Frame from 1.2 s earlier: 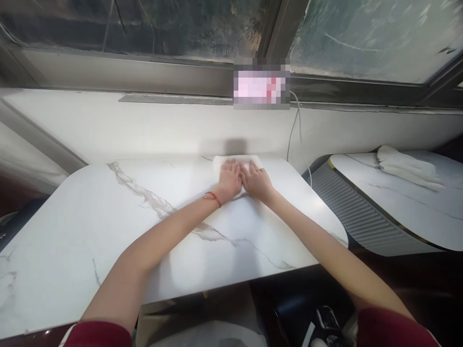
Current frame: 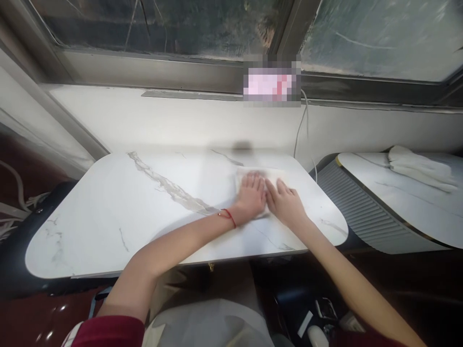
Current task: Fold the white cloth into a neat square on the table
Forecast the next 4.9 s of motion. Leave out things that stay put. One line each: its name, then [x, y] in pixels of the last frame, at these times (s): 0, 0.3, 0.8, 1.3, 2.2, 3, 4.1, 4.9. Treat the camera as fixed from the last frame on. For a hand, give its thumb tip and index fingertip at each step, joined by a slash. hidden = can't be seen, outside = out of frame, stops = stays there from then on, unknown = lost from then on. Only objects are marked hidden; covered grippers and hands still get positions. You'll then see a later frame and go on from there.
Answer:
white folded cloth: [262, 192] [303, 219] [281, 173] [262, 160] [256, 178] [231, 193] [220, 159] [216, 216]
left hand: [264, 192]/[262, 178] [302, 225]/[301, 207] [282, 175]/[278, 164] [264, 159]/[260, 149] [257, 180]/[255, 167] [232, 193]/[233, 179] [221, 160]/[220, 150] [205, 216]/[215, 201]
right hand: [268, 192]/[267, 180] [308, 230]/[305, 207] [284, 175]/[282, 166] [265, 158]/[264, 150] [260, 179]/[260, 167] [237, 190]/[236, 178] [223, 157]/[224, 154] [215, 222]/[217, 203]

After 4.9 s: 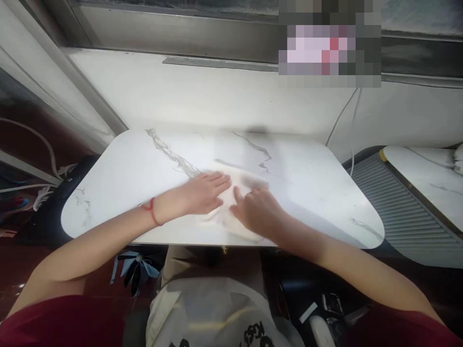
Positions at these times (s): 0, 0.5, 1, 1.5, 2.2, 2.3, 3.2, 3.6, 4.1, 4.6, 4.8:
white folded cloth: [233, 200] [202, 172] [184, 138] [184, 139] [124, 188] [122, 186] [156, 138] [156, 153] [169, 185] [186, 139] [187, 140]
left hand: [222, 200]/[233, 185] [195, 180]/[200, 161] [178, 154]/[181, 144] [175, 154]/[177, 150] unknown
right hand: [233, 206]/[235, 188] [210, 191]/[203, 174] [189, 151]/[186, 138] [187, 152]/[185, 141] [126, 216]/[114, 204] [117, 209]/[108, 200] [160, 151]/[158, 144] [165, 170]/[162, 163] [181, 201]/[174, 192] [198, 148]/[194, 142] [200, 151]/[196, 147]

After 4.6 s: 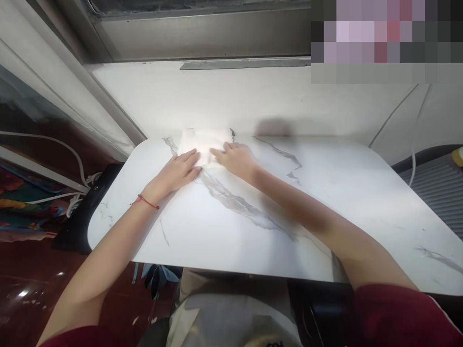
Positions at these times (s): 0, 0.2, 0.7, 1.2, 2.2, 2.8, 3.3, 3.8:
white folded cloth: [205, 147] [207, 149] [200, 224] [211, 184] [222, 183] [242, 201] [263, 160] [274, 142]
left hand: [200, 168]/[202, 158] [201, 168]/[202, 159] [193, 205]/[184, 208] [203, 178]/[199, 175] [212, 180]/[208, 187] [225, 183]/[230, 181] [254, 157]/[254, 147] [271, 145]/[263, 133]
right hand: [219, 157]/[213, 150] [220, 160]/[216, 155] [209, 245]/[206, 249] [206, 188]/[212, 184] [227, 191]/[226, 186] [237, 215]/[230, 210] [261, 168]/[259, 159] [282, 145]/[267, 139]

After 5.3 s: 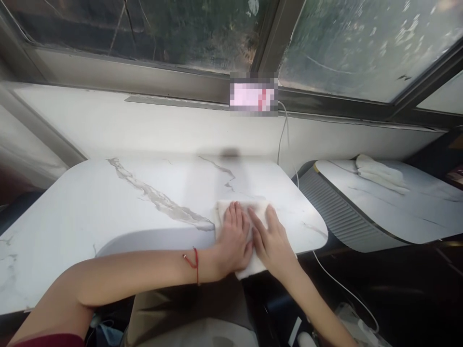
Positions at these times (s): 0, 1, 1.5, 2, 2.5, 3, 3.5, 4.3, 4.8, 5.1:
white folded cloth: [245, 234] [262, 169] [261, 166] [259, 167] [271, 188] [255, 214] [223, 167] [222, 173] [205, 247] [193, 219]
left hand: [251, 240]/[244, 212] [265, 171]/[261, 161] [264, 170]/[263, 162] [263, 168]/[258, 158] [272, 193]/[269, 179] [258, 223]/[259, 203] [223, 168]/[222, 160] [220, 176]/[218, 166] [205, 230]/[196, 224] [187, 197]/[188, 202]
right hand: [254, 230]/[249, 209] [267, 165]/[264, 159] [268, 162]/[264, 157] [266, 163]/[262, 157] [276, 189]/[275, 179] [262, 219]/[258, 201] [227, 166]/[227, 158] [224, 178]/[228, 168] [202, 250]/[204, 233] [204, 225]/[198, 209]

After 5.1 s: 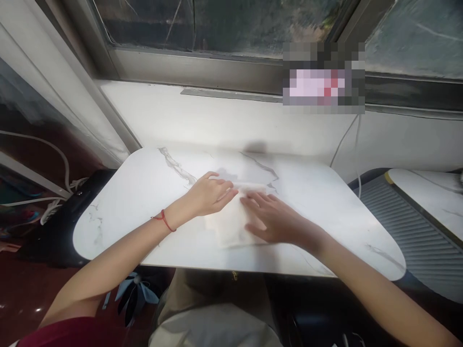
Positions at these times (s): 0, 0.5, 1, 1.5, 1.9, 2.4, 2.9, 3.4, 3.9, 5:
white folded cloth: [236, 213] [209, 163] [203, 164] [192, 220] [157, 226] [141, 183] [172, 157] [183, 213] [200, 193] [213, 187]
left hand: [234, 191]/[231, 195] [204, 174]/[206, 162] [200, 170]/[198, 166] [176, 204]/[177, 206] [147, 201]/[148, 202] [136, 170]/[136, 171] [164, 159]/[171, 154] [182, 194]/[179, 198] [197, 174]/[194, 181] [205, 186]/[204, 182]
right hand: [246, 221]/[240, 204] [213, 173]/[213, 161] [206, 173]/[206, 164] [192, 226]/[186, 208] [174, 254]/[156, 239] [138, 204]/[134, 190] [174, 170]/[169, 162] [195, 241]/[183, 226] [201, 208]/[200, 198] [217, 204]/[208, 189]

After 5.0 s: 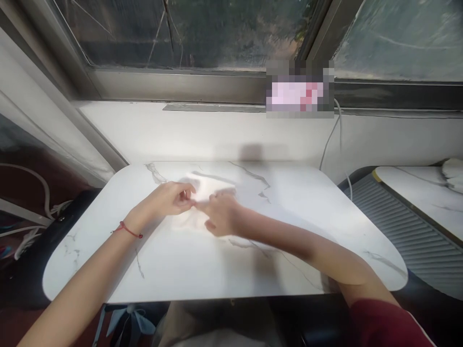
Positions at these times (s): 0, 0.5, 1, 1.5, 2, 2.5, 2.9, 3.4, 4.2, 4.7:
white folded cloth: [203, 202] [211, 254] [228, 192] [234, 172] [231, 174] [262, 256] [267, 236] [260, 174] [263, 169] [299, 231]
left hand: [194, 203]/[194, 198] [207, 241]/[202, 230] [220, 189]/[219, 182] [223, 168]/[222, 164] [225, 172]/[221, 171] [245, 241]/[256, 236] [266, 231]/[271, 213] [264, 172]/[260, 161] [265, 169]/[261, 159] [303, 246]/[307, 226]
right hand: [209, 221]/[199, 205] [225, 278]/[199, 251] [233, 200]/[220, 189] [238, 171]/[229, 166] [237, 177]/[229, 173] [269, 255]/[265, 232] [276, 232]/[273, 210] [266, 173]/[264, 161] [268, 168]/[267, 158] [315, 234]/[302, 211]

